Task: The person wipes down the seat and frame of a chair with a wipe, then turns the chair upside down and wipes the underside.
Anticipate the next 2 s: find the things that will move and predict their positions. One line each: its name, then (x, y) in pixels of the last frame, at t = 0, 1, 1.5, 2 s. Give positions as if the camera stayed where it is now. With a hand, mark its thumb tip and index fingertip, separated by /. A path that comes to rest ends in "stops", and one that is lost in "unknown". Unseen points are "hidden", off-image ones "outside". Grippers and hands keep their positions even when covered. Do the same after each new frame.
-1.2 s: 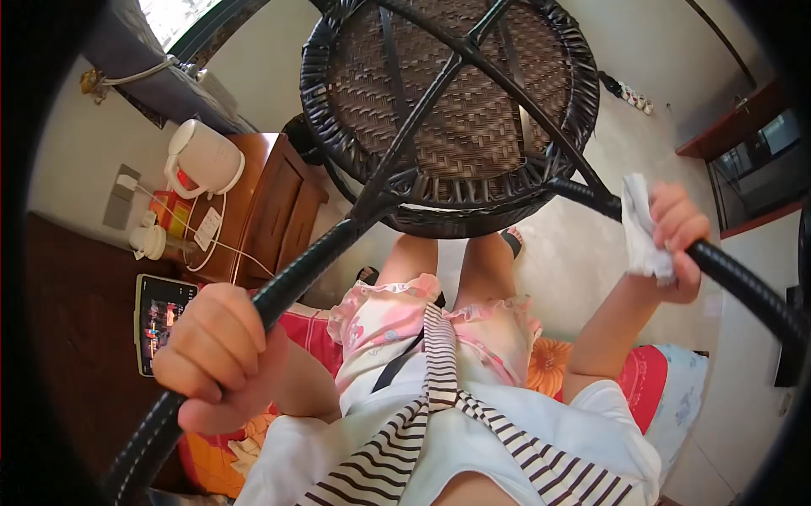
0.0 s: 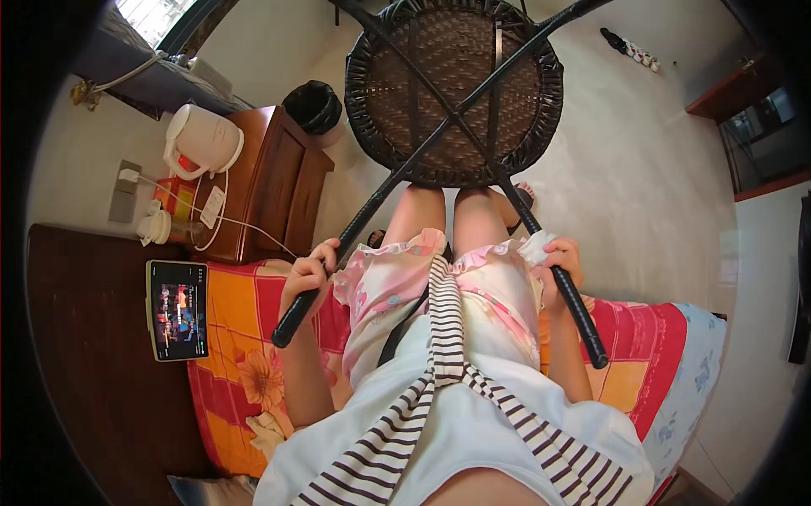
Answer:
dark wicker chair with black metal frame: (454, 101) (471, 100) (439, 94) (463, 97)
white wipe: (537, 248) (635, 96) (520, 98) (592, 106)
left hand: (314, 283)/(324, 273) (368, 328)/(354, 297) stops
right hand: (539, 268)/(548, 266) (641, 126)/(650, 107) (537, 92)/(530, 82) (616, 115)/(608, 94)

